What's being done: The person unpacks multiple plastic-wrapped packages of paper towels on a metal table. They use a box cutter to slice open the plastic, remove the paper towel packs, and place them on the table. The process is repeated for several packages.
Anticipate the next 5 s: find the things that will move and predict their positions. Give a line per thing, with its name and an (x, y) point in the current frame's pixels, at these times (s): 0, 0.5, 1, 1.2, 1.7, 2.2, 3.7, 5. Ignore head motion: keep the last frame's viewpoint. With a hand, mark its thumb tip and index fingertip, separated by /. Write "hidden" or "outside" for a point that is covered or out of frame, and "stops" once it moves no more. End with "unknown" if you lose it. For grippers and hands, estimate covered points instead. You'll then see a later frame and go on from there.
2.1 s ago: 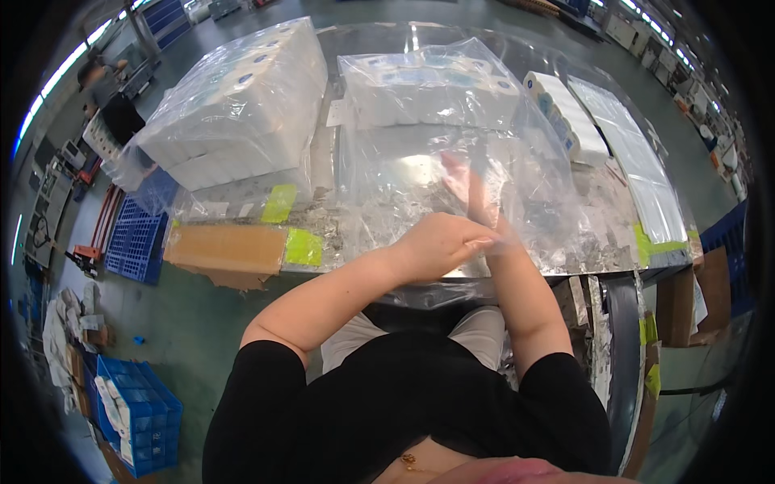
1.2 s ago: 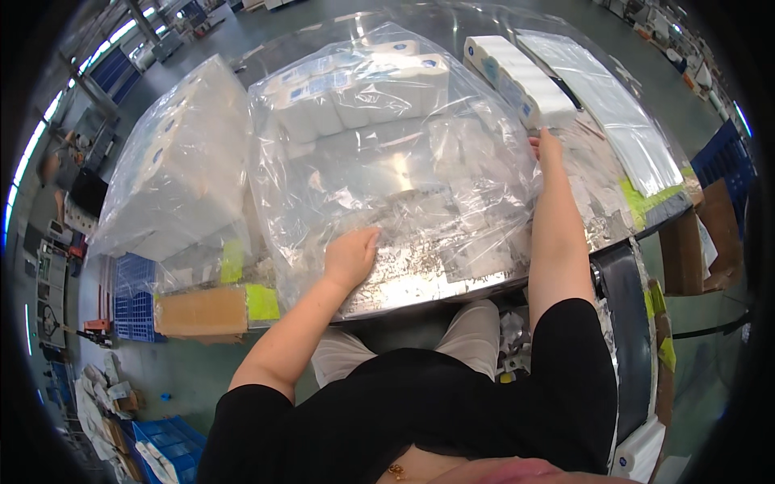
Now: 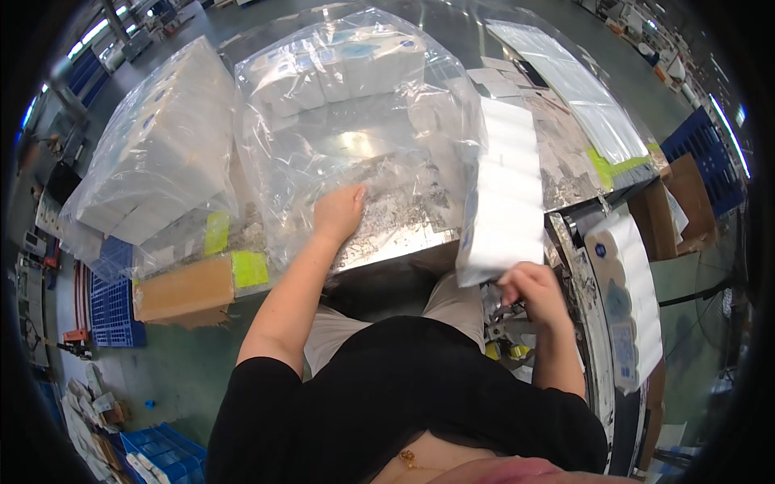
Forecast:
large clear plastic bag: (354, 127) (355, 130) (317, 127) (308, 128) (326, 131) (367, 124) (361, 126) (293, 142)
wrapped pack of white paper rolls: (504, 191) (488, 232) (485, 229) (413, 271) (402, 106) (361, 92) stops
wrapped pack of white paper rolls: (625, 300) (625, 300) (625, 300) (625, 300) (625, 300) (625, 300) (495, 237) (465, 201)
left hand: (361, 190)/(362, 190) (363, 191)/(364, 189) (324, 120)/(347, 113) (306, 126)/(344, 114) (422, 202)/(448, 194) (357, 204)/(360, 204) (356, 201)/(356, 202) (376, 227)/(411, 200)
right hand: (511, 273)/(505, 285) (518, 249)/(500, 238) (546, 242)/(518, 220) (488, 239)/(464, 229) (414, 141)/(401, 140) (482, 227)/(468, 217) (525, 257)/(517, 245) (462, 209)/(440, 199)

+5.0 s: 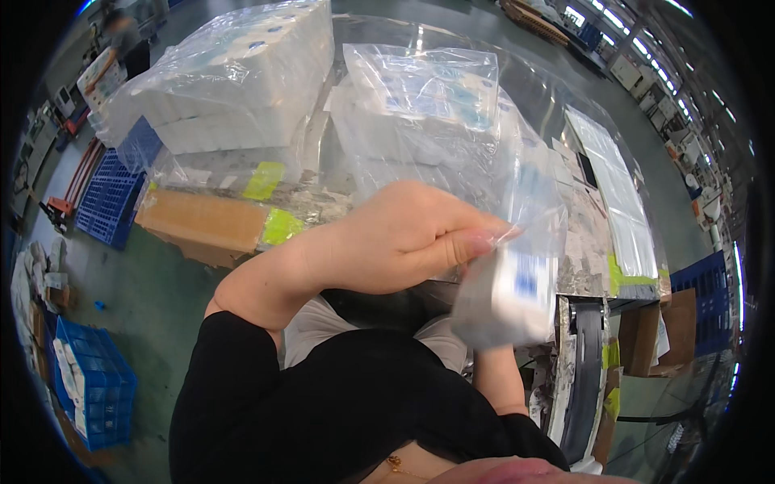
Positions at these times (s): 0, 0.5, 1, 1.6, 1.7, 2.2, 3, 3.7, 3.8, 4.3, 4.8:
large clear plastic bag: (442, 145) (453, 162) (455, 152) (436, 165) (428, 168) (412, 174) (442, 167) (442, 144) stops
wrapped pack of white paper rolls: (515, 254) (444, 158) (451, 151) stops
wrapped pack of white paper rolls: hidden (593, 437) (593, 437) (593, 437) (593, 437) (593, 437) (584, 226) (534, 259) (525, 279) (590, 325) (484, 320)
left hand: (487, 245)/(508, 236) (473, 275)/(471, 279) (444, 223)/(450, 208) (424, 250)/(432, 229) (419, 253)/(427, 233) (411, 265)/(416, 244) (429, 243)/(439, 223) (433, 222)/(438, 210) (433, 222)/(437, 213) (464, 150)/(473, 154) (438, 198)/(455, 191)
right hand: (496, 260)/(480, 244) (507, 221)/(540, 207) (584, 255)/(582, 253) (579, 179)/(589, 176) (576, 175)/(589, 172) (573, 171)/(586, 163) (591, 254)/(590, 264) (534, 294)/(537, 287) (525, 314)/(515, 306) (577, 361)/(556, 320) (544, 355)/(519, 324)

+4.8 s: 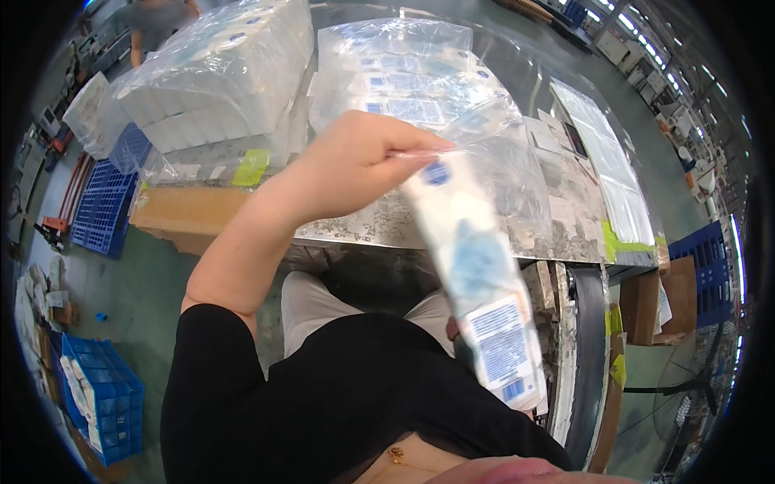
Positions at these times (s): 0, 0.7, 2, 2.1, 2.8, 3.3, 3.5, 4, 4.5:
large clear plastic bag: (424, 109) (418, 121) (416, 134) (411, 134) (421, 135) (440, 146) (431, 140) (419, 134) (411, 125)
wrapped pack of white paper rolls: (436, 119) (436, 119) (412, 129) (408, 133) (433, 127) stops
wrapped pack of white paper rolls: (478, 276) (551, 214) (412, 138) (410, 137) (434, 136) stops
wrapped pack of white paper rolls: hidden hidden (599, 421) (599, 421) (599, 421) (589, 295) (583, 248) (562, 190) (558, 185)
left hand: (423, 156)/(440, 151) (439, 224)/(451, 197) (343, 266)/(339, 270) (336, 268)/(332, 271) (331, 262)/(330, 265) (392, 224)/(402, 211) (398, 190)/(405, 182) stops
right hand: (543, 319)/(516, 289) (548, 221)/(536, 192) (388, 181)/(389, 170) (406, 185)/(409, 175) (478, 237)/(484, 211) (623, 335)/(631, 339) (617, 296)/(621, 293) (547, 249)/(556, 246) (527, 239)/(546, 235)

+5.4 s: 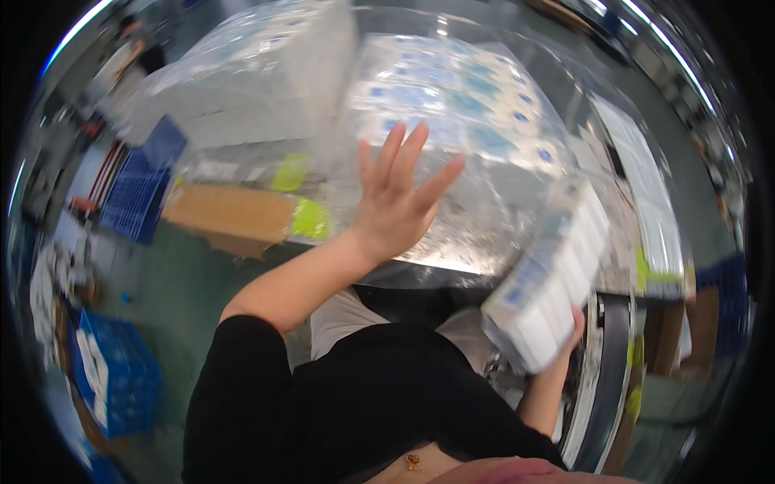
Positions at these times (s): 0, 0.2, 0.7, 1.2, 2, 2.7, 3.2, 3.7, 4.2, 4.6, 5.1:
large clear plastic bag: (454, 139) (447, 125) (452, 120) (445, 105) (440, 113) (433, 105) (430, 109) (443, 92) (449, 93) (466, 113) (466, 125)
wrapped pack of white paper rolls: (551, 276) (577, 284) (465, 263) (448, 157) (424, 196) (430, 80) (448, 79) (452, 46) (455, 44) (460, 48) (460, 48)
left hand: (432, 192)/(455, 162) (420, 144)/(425, 124) (410, 55)/(418, 49) (463, 56)/(469, 67) (443, 83)/(458, 88) (472, 78)/(487, 76) (483, 136)/(497, 124) (450, 157)/(461, 145) (438, 181)/(454, 162) (409, 189)/(434, 169) (404, 182)/(426, 162)
right hand: (573, 309)/(553, 287) (568, 314)/(539, 282) (536, 253)/(512, 232) (502, 164)/(469, 149) (471, 147)/(446, 124) (450, 150)/(473, 108) (423, 132)/(435, 105) (392, 96)/(390, 78) (398, 97)/(399, 80) (529, 145)/(535, 136) (532, 208)/(533, 205)

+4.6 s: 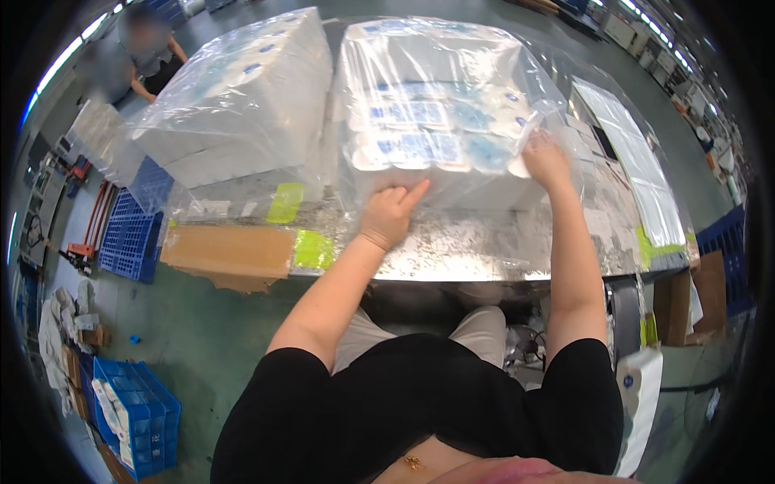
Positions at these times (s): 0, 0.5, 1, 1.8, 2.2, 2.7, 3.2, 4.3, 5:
large clear plastic bag: (451, 121) (452, 134) (448, 126) (454, 130) (454, 126) (452, 127) (452, 128) (449, 116) (407, 107)
wrapped pack of white paper rolls: (637, 405) (637, 405) (646, 298) (596, 201) (593, 199) (588, 208) (552, 276) (492, 170) (435, 46)
left hand: (405, 207)/(427, 184) (398, 200)/(418, 177) (395, 200)/(413, 177) (395, 199)/(413, 175) (395, 201)/(414, 176) (397, 199)/(415, 176) (402, 197)/(414, 181) (449, 89)/(449, 98) (460, 208)/(466, 190)
right hand: (517, 144)/(521, 133) (527, 205)/(528, 201) (611, 244)/(611, 233) (592, 238)/(598, 243) (586, 246)/(584, 250) (569, 266)/(565, 273) (565, 295)/(549, 284) (484, 163)/(471, 155) (414, 102)/(405, 77)

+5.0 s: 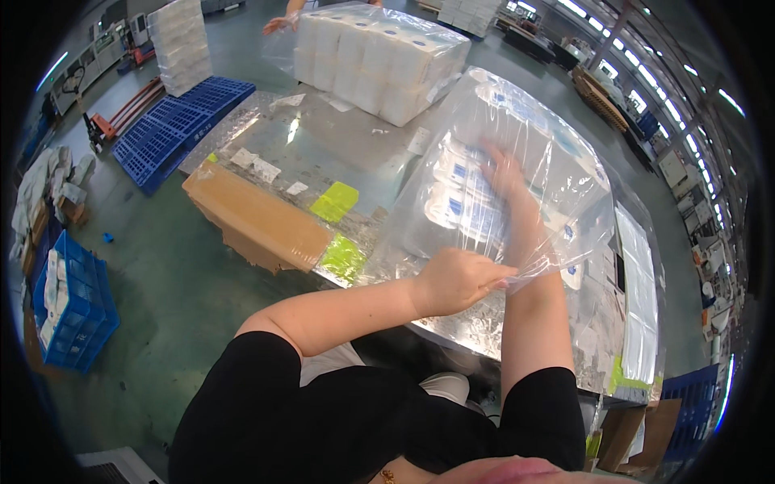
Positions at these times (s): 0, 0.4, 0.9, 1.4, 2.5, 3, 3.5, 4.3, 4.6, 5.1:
large clear plastic bag: (503, 181) (501, 169) (516, 178) (517, 193) (512, 198) (508, 200) stops
wrapped pack of white paper rolls: (533, 133) (518, 125) (527, 143) stops
left hand: (502, 285)/(512, 271) (450, 264)/(470, 250) (447, 260)/(469, 247) (444, 258)/(463, 250) (448, 258)/(461, 250) (447, 259)/(461, 247) (342, 362)/(348, 347) (323, 338)/(324, 335) (318, 353)/(315, 354) (316, 384)/(310, 387)
right hand: (484, 168)/(487, 141) (534, 156)/(561, 149) (505, 194)/(510, 178) (531, 263)/(545, 248) (526, 308)/(533, 298) (527, 306)/(532, 297) (446, 390)/(448, 384) (459, 404)/(461, 405) (461, 404)/(461, 405) (436, 457)/(431, 459)

